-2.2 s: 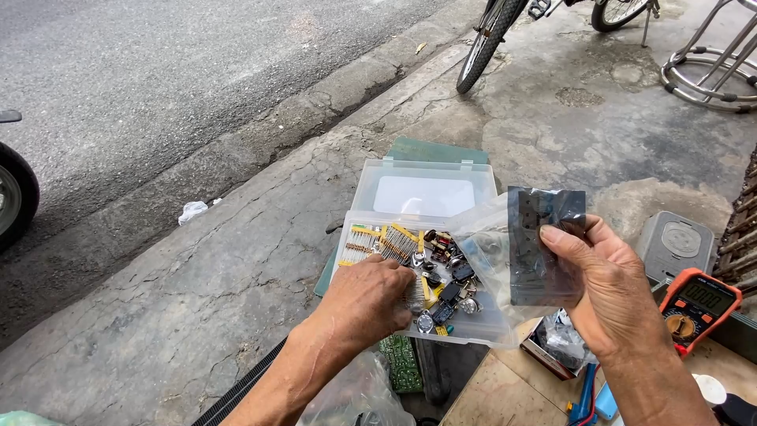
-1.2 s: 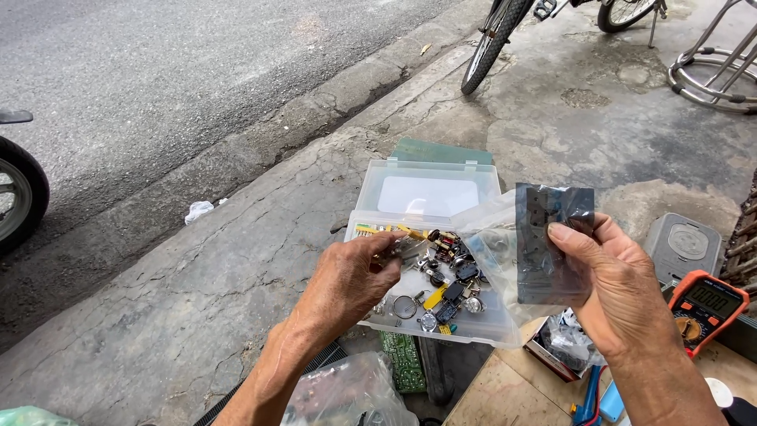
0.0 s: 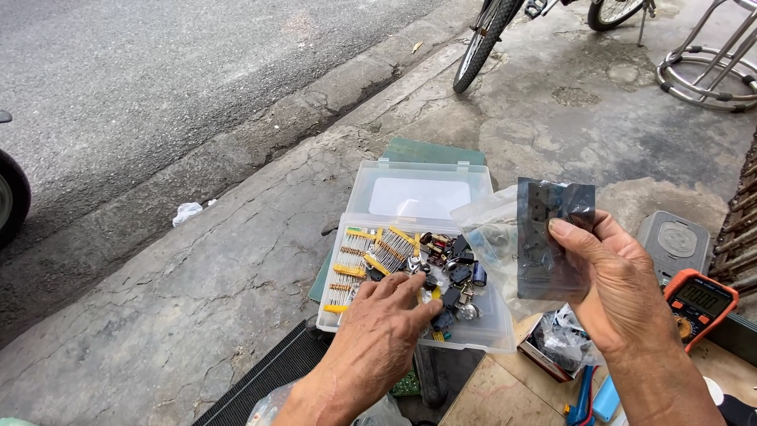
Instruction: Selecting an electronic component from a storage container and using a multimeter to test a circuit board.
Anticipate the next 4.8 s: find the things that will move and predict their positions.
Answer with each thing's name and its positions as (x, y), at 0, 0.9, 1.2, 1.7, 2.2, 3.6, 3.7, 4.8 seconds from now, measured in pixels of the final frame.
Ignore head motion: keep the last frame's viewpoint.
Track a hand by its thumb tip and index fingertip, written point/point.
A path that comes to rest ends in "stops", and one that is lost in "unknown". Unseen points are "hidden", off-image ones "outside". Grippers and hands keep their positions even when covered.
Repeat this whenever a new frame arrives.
bunch of antistatic and clear component bags: (546, 240) (551, 238) (557, 239) (555, 238) (562, 237) (503, 255) (499, 255) (489, 255)
left hand: (407, 329)/(439, 306) (420, 294)/(423, 275) (437, 287)/(455, 251) (435, 276)/(463, 241) (364, 255)/(367, 223) (421, 323)/(406, 281) (418, 330)/(410, 286) (418, 297)/(413, 282)
right hand: (558, 229)/(567, 211) (563, 228)/(574, 210) (572, 227)/(581, 209) (569, 226)/(577, 209) (575, 225)/(586, 210) (515, 240)/(523, 223) (513, 240)/(519, 222) (499, 239)/(506, 224)

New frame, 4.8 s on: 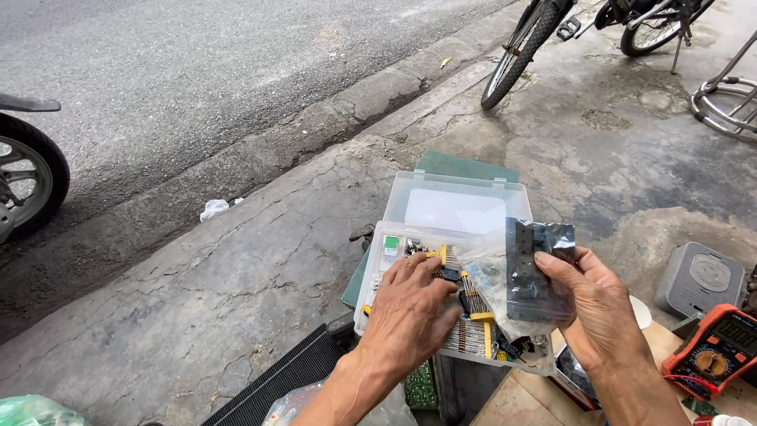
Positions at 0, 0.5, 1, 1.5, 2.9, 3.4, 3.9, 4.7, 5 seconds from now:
bunch of antistatic and clear component bags: (530, 272) (533, 265) (521, 265) (523, 264) (473, 291) (468, 303) (471, 302) (497, 309) (478, 314)
left hand: (457, 308)/(451, 294) (422, 314)/(418, 302) (366, 314)/(368, 298) (348, 277)/(358, 254) (392, 316)/(382, 269) (455, 316)/(443, 260) (459, 245)/(460, 238) (494, 323)/(496, 285) (418, 337)/(423, 317)
right hand: (542, 258)/(549, 242) (545, 252)/(554, 238) (533, 250)/(543, 235) (536, 249)/(546, 234) (471, 273)/(481, 241) (486, 275)/(486, 244) (538, 236)/(548, 234) (570, 235)/(553, 210) (570, 291)/(556, 254)

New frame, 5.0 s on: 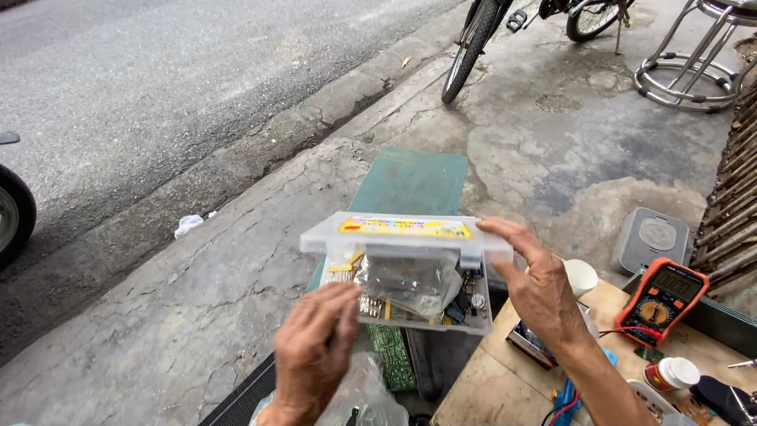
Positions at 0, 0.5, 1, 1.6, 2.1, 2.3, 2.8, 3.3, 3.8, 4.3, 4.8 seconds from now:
clear plastic storage box with yellow label: (405, 266) (405, 273) (402, 268) (382, 266) (371, 250) (373, 252) (378, 243) stops
beige circuit board with heatsink and red wires: (660, 408) (660, 408) (660, 408) (660, 408) (660, 408) (660, 408) (660, 408) (660, 408) (660, 408) outside outside
left hand: (356, 307)/(360, 290) (410, 346)/(409, 297) (386, 317)/(397, 292) (353, 321)/(332, 260) (329, 253)/(324, 261) (331, 270)/(323, 261) outside/(487, 361) outside outside outside/(619, 407) (630, 423)/(621, 399)
right hand: (491, 254)/(479, 224) (510, 329)/(481, 280) (476, 335)/(484, 285) (477, 336)/(500, 282) (461, 324)/(482, 286) (476, 348)/(513, 303) outside outside outside outside/(676, 393) outside/(674, 396)

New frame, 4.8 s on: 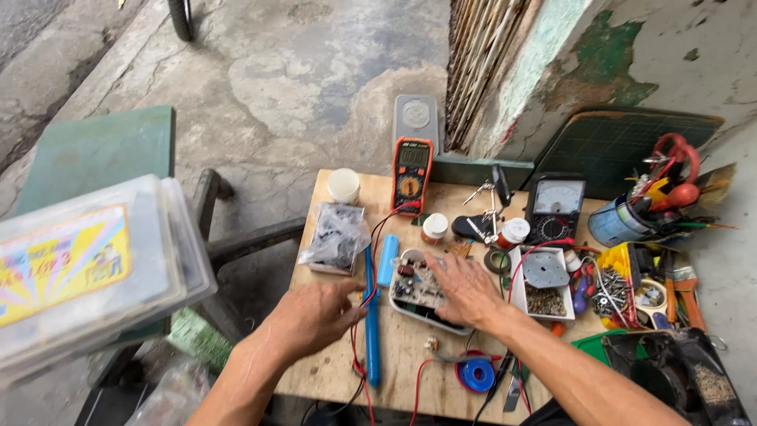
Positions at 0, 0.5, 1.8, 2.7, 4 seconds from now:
beige circuit board with heatsink and red wires: (426, 285) (371, 346) (397, 357) stops
yellow box capacitor: hidden (410, 292) hidden (387, 308) (387, 303)
left hand: (365, 310)/(365, 288) (333, 285)/(331, 254) (420, 285)/(427, 281) (383, 289)/(385, 289) (377, 291)/(386, 282)
right hand: (440, 309)/(425, 252) (394, 375)/(368, 312) (490, 267)/(481, 259) (454, 277)/(445, 267) (411, 282)/(414, 274)

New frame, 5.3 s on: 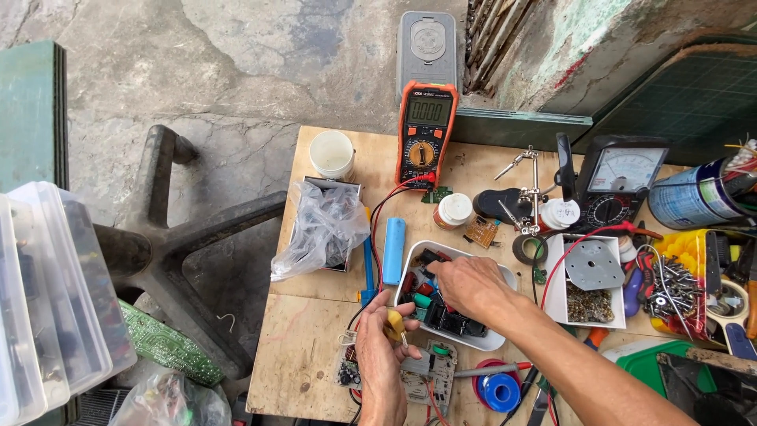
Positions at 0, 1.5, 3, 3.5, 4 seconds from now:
yellow box capacitor: (394, 324) (378, 326) (446, 283) stops
left hand: (381, 311)/(388, 292) (397, 310)/(398, 309) (404, 279)/(402, 284) (421, 260)/(414, 279) (414, 302)/(409, 309)
right hand: (445, 274)/(437, 277) (436, 279)/(447, 278) (531, 254)/(530, 238) (530, 247)/(534, 225) (537, 248)/(541, 226)

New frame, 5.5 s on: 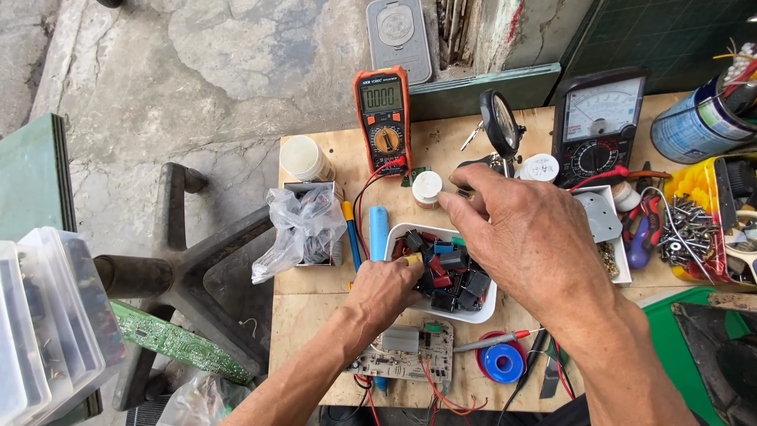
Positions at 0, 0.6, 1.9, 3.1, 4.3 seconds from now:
left hand: (419, 292)/(407, 281) (429, 280)/(434, 281) (404, 287)/(396, 292) (436, 308)/(420, 297) (424, 301)/(435, 285)
right hand: (446, 205)/(458, 189) (451, 205)/(467, 192) (454, 208)/(478, 211) (469, 219)/(484, 206) (491, 214)/(468, 186)

